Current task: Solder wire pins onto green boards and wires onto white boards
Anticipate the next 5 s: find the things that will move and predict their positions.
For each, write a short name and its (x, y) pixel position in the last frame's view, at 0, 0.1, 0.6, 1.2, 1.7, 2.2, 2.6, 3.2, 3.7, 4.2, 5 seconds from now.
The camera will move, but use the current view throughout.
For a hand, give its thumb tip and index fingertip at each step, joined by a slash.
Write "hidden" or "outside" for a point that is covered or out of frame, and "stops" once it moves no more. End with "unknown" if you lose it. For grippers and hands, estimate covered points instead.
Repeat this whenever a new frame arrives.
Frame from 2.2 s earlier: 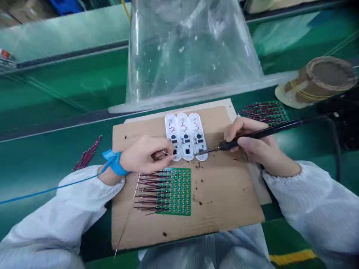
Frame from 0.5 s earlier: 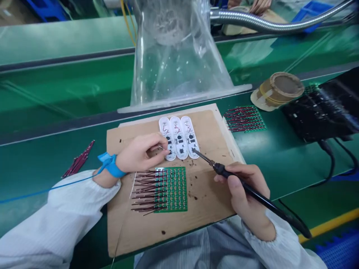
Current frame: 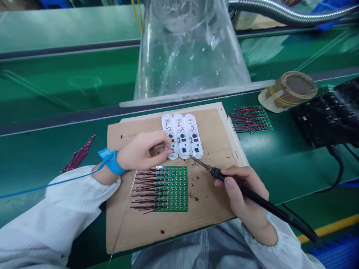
black soldering iron: (241, 189) (241, 188) (241, 188) (236, 186) (233, 187) (233, 186) (236, 185) (241, 182) (255, 142) (246, 147) (241, 147)
thin silver solder wire: (135, 179) (135, 179) (136, 178) (136, 179) (135, 179) (135, 180) (134, 180) (138, 177) (145, 164) (147, 162) (148, 162)
left hand: (170, 150)/(168, 151) (171, 150)/(168, 151) (170, 151)/(169, 152) (171, 151)/(169, 152) (171, 151)/(168, 152) (170, 151)/(169, 152) (167, 150)/(168, 152) (169, 147)/(171, 149) (176, 130)/(173, 132) (176, 135)/(177, 134) (176, 133)/(174, 134)
right hand: (222, 179)/(223, 174) (222, 180)/(223, 173) (226, 180)/(227, 173) (222, 180)/(222, 172) (217, 181)/(217, 173) (216, 182)/(217, 173) (222, 181)/(221, 172) (229, 177)/(227, 170) (245, 133)/(241, 134) (232, 139)/(230, 140) (227, 140)/(225, 141)

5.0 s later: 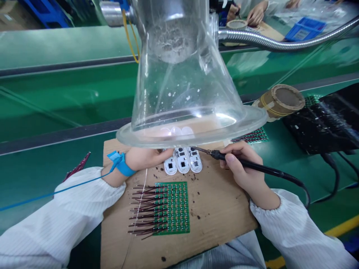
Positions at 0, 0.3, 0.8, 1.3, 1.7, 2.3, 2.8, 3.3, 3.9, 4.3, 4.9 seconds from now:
black soldering iron: (239, 161) (238, 161) (243, 154) (233, 160) (234, 160) (227, 160) (226, 158) (217, 159) (216, 159) (212, 160) (229, 154)
thin silver solder wire: (145, 179) (145, 179) (134, 178) (135, 177) (135, 177) (137, 177) (136, 176) stops
left hand: (174, 147)/(171, 147) (174, 148)/(172, 146) (165, 145)/(166, 142) (166, 144)/(165, 144) (165, 146)/(165, 143) (163, 146)/(165, 144) (157, 142)/(158, 141) (159, 142)/(159, 144) (159, 141)/(160, 143) (160, 141)/(161, 144) (155, 137)/(156, 138)
right hand: (225, 154)/(223, 154) (223, 155)/(222, 154) (231, 146)/(227, 149) (214, 153)/(213, 154) (219, 152)/(217, 152) (208, 156)/(207, 152) (212, 150)/(209, 151) (200, 152)/(198, 153) (199, 154)/(197, 153) (194, 156)/(193, 153) (218, 145)/(213, 145)

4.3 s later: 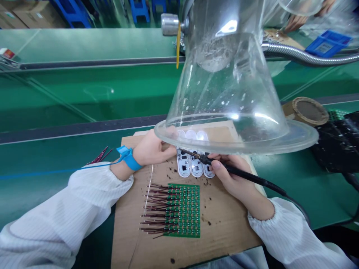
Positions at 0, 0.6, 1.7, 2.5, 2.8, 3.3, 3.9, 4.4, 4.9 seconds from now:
black soldering iron: (229, 168) (248, 163) (238, 167) (230, 168) (235, 168) (310, 157) outside hidden hidden
thin silver solder wire: (151, 176) (150, 175) (151, 175) (151, 175) (151, 175) (147, 184) (153, 177) (151, 179) (150, 177)
white oval circuit board: (196, 156) (196, 156) (196, 156) (196, 156) (196, 156) (196, 156) (196, 156) (193, 155) (192, 150)
left hand: (176, 143)/(177, 146) (173, 139)/(174, 139) (173, 140)/(174, 143) (175, 141)/(178, 144) (173, 140)/(175, 144) (176, 135)/(176, 134) (184, 149)/(184, 145) (190, 146)/(190, 143) (190, 143)/(188, 141)
right hand: (210, 161)/(209, 159) (236, 153)/(230, 153) (222, 159)/(220, 156) (210, 163)/(210, 157) (221, 162)/(218, 158) (307, 139)/(289, 139) outside unknown

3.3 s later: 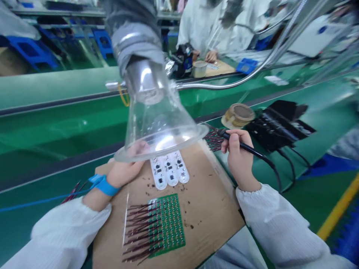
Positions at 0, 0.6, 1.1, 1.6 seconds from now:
black soldering iron: (241, 144) (342, 147) hidden hidden
thin silver solder wire: (127, 205) (131, 196) stops
left hand: (148, 151)/(149, 150) (157, 161)/(159, 158) (162, 158)/(164, 155) (162, 155)/(162, 154)
right hand: (234, 133)/(228, 134) (348, 132)/(321, 129) unknown

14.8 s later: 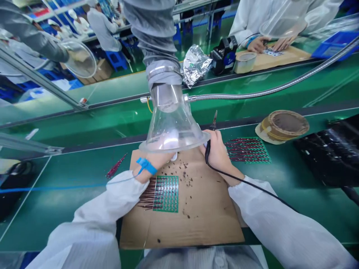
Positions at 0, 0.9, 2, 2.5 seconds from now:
black soldering iron: (209, 142) (192, 158) (217, 150) (218, 144)
thin silver solder wire: (154, 198) (142, 191) (132, 187) (142, 172)
brown cardboard sheet: (182, 194) (182, 194) (182, 181) (181, 182)
left hand: (177, 143)/(174, 141) (168, 156)/(165, 149) (140, 142)/(143, 145) (162, 139)/(163, 141)
right hand: (200, 142)/(201, 132) (184, 157)/(183, 153) (199, 136)/(204, 125) (201, 136)/(204, 135)

